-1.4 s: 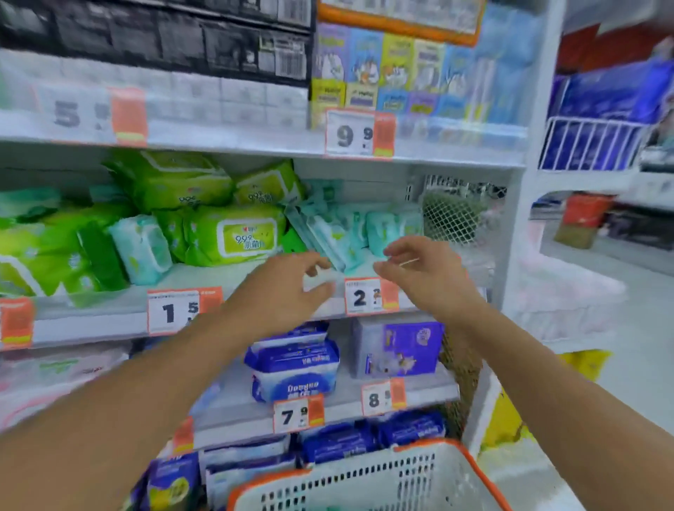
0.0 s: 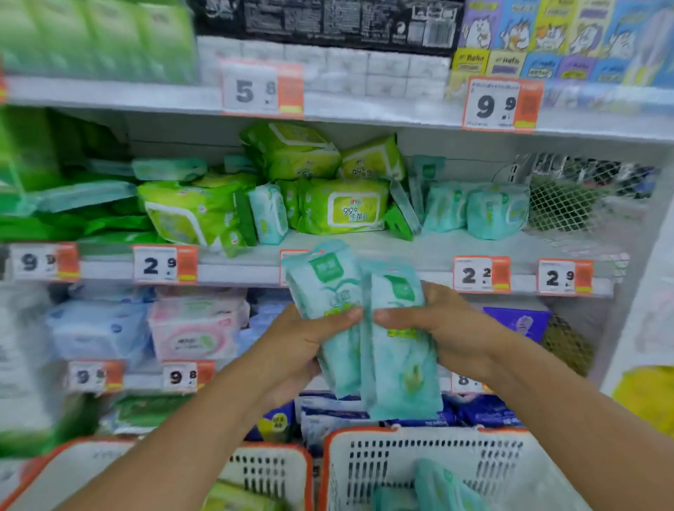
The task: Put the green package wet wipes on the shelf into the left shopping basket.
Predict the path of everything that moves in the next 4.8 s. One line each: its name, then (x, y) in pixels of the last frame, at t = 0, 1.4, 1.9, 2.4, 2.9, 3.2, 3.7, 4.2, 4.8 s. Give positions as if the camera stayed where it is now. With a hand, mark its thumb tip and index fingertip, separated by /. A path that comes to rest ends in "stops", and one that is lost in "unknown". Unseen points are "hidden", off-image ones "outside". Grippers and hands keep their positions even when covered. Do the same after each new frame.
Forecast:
small green wipes packet: (397, 221) (397, 221) (421, 199) (288, 325) (261, 336) (232, 402) hidden hidden hidden
slim teal wipes packet: (404, 205) (404, 205) (451, 165) (358, 311) (340, 314) (340, 326) (365, 350) hidden hidden
left hand: (367, 320)/(366, 297) (361, 247)/(370, 243) (410, 205)/(374, 182) (282, 324)/(301, 315) (256, 337)/(266, 331) (226, 393)/(222, 391) (338, 331)/(339, 306) (440, 238)/(430, 226) (421, 256)/(411, 242)
right hand: (378, 330)/(364, 301) (373, 232)/(404, 195) (422, 197)/(414, 191) (365, 293)/(335, 297) (334, 318)/(324, 301) (321, 337)/(304, 318) (358, 365)/(356, 325) (491, 236)/(508, 217) (493, 227)/(474, 189)

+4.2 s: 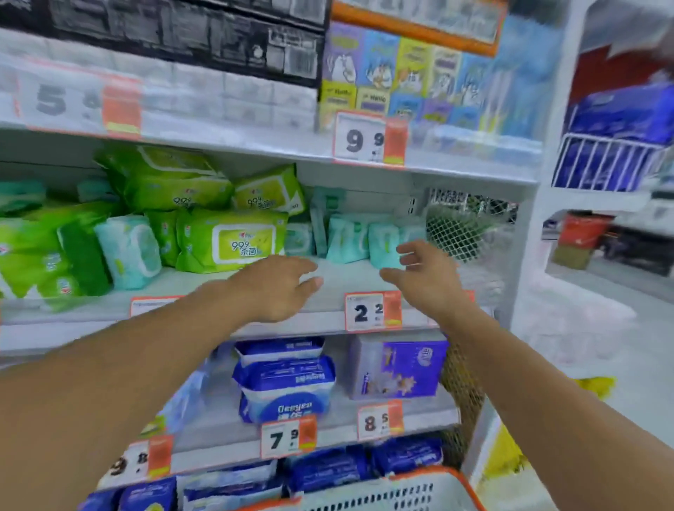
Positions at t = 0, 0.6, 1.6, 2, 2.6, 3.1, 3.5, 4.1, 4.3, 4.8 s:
large teal wet wipes pack: (390, 241) (390, 247) (314, 256) (257, 235) (11, 447) (116, 491) (250, 459) outside hidden hidden
large teal wet wipes pack: (348, 238) (348, 238) (346, 224) (363, 218) (330, 444) outside outside stops
left hand: (322, 277)/(317, 263) (314, 294)/(310, 278) (310, 260)/(296, 246) (257, 250)/(231, 213) outside/(2, 365) outside/(100, 425) (225, 477)/(227, 411) outside (313, 278)/(311, 273) (272, 290)/(271, 275)
right hand: (377, 272)/(394, 251) (392, 258)/(374, 221) (354, 241)/(344, 220) (369, 243)/(372, 201) (308, 463)/(281, 424) outside/(377, 502) (311, 441)/(293, 409) outside (361, 308)/(365, 297) (303, 238)/(344, 215)

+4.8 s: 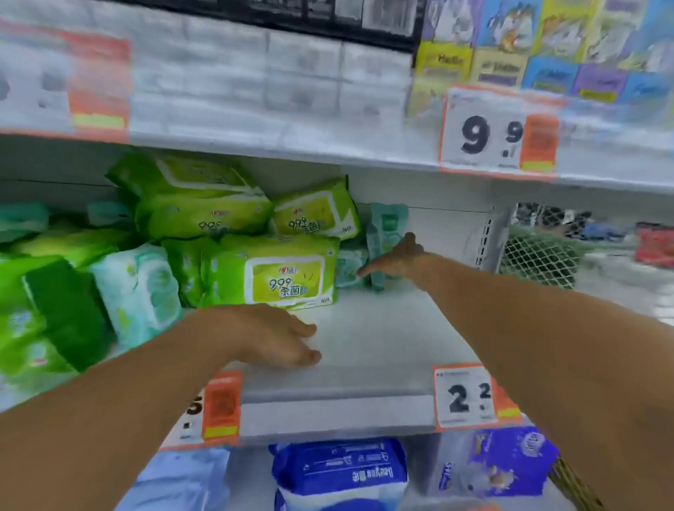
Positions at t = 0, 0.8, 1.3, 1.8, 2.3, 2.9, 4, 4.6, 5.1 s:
slim teal wipes packet: (375, 253) (398, 244) outside outside hidden hidden hidden hidden hidden
slim teal wipes packet: (391, 230) (414, 231) (270, 496) outside outside hidden hidden hidden hidden
large green wet wipes pack: (274, 273) (274, 273) (274, 273) (274, 273) (274, 273) (272, 276) (224, 395) outside hidden
left hand: (324, 355)/(319, 325) (333, 355)/(322, 325) outside/(152, 510) outside outside (137, 309)/(103, 252) outside unknown
right hand: (358, 270)/(408, 239) (398, 263)/(427, 257) outside outside outside (232, 299)/(309, 227) outside/(193, 464) outside (266, 374)/(282, 338)

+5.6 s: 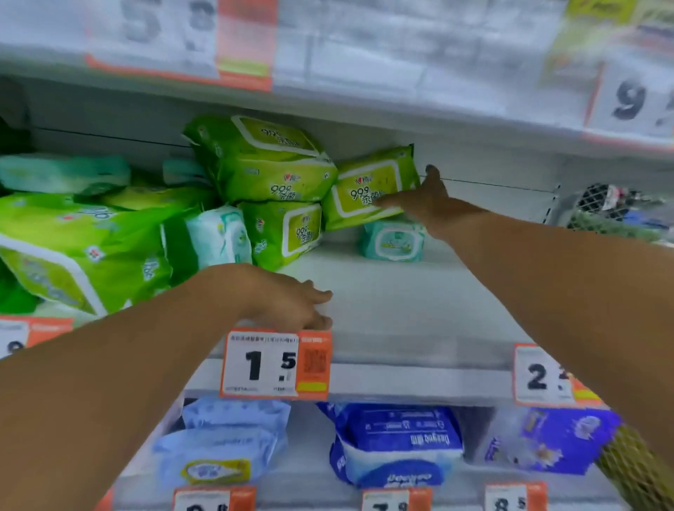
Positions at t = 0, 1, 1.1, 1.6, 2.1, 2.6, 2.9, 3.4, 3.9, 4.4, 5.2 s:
large green wet wipes pack: (369, 188) (350, 378) (304, 434) outside outside hidden hidden hidden hidden hidden hidden
small teal wipes pack with lid: (393, 240) (393, 240) (393, 240) (393, 240) (393, 240) (393, 240) (393, 240) (377, 261) (362, 255) outside hidden
small teal wipes pack with lid: hidden (390, 232) (390, 232) (390, 232) (390, 232) (390, 232) (390, 232) (376, 222) (461, 233) outside hidden
left hand: (316, 318)/(329, 299) outside/(259, 344) outside/(156, 424) outside outside (344, 330)/(334, 286) (369, 306)/(344, 301) (373, 285)/(361, 266) (380, 271)/(357, 251) outside/(389, 491) (229, 339)/(205, 311)
right hand: (373, 201)/(427, 171) (459, 462)/(399, 378) outside/(342, 439) outside outside (387, 328)/(391, 296) (412, 293)/(434, 231) (378, 212)/(391, 227) (460, 252)/(459, 247) outside (341, 483)/(344, 418)

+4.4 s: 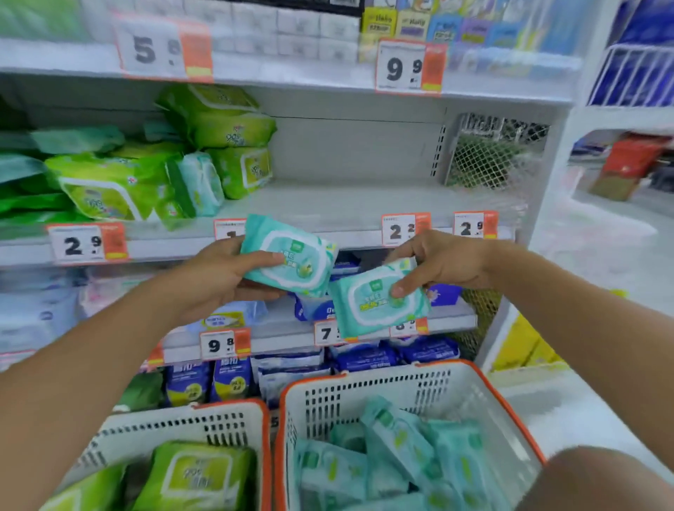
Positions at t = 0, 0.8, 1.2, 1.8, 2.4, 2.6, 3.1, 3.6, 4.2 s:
small teal wipes pack with lid: (200, 183) (200, 183) (202, 184) (201, 190) (254, 245) (308, 329) hidden hidden hidden
large green wet wipes pack: (116, 189) (116, 189) (116, 189) (116, 189) (116, 189) (116, 189) (119, 185) (164, 173) (68, 355)
left hand: (288, 257)/(291, 251) (215, 205)/(201, 196) (151, 206)/(102, 148) (214, 193)/(192, 169) (223, 252)/(228, 232) (243, 316)/(246, 291) (56, 206)/(34, 178) (117, 200)/(56, 145) outside
right hand: (396, 300)/(385, 286) (273, 255)/(272, 232) (189, 195)/(213, 170) (200, 228)/(190, 152) (266, 233)/(253, 195) (293, 312)/(288, 305) (97, 204)/(148, 153) (149, 184)/(179, 141) (80, 321)/(68, 339)

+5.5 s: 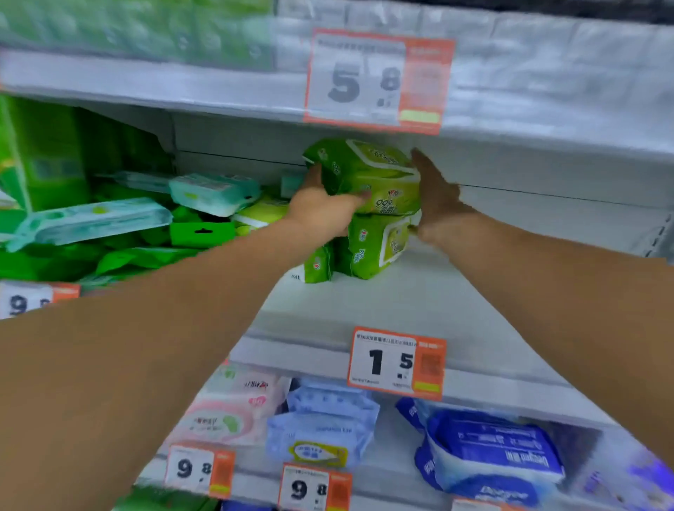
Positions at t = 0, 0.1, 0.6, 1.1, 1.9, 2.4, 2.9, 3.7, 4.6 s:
large green wet wipes pack: (366, 176) (368, 177) (463, 219) (354, 454) outside stops
large green wet wipes pack: (377, 243) (377, 243) (377, 243) (377, 243) (377, 243) (365, 241) (409, 262) (326, 309) outside
left hand: (376, 192)/(332, 165) (373, 186)/(335, 168) (440, 201)/(394, 196) outside/(274, 428) (273, 410)/(271, 387) (344, 309)/(331, 293) (345, 312)/(335, 288) (292, 402)/(257, 256) outside
right hand: (418, 143)/(433, 178) (411, 141)/(414, 172) (506, 233)/(498, 231) outside/(425, 414) (389, 370)/(387, 353) (366, 260)/(351, 209) (360, 249)/(377, 235) (307, 353)/(293, 218) outside

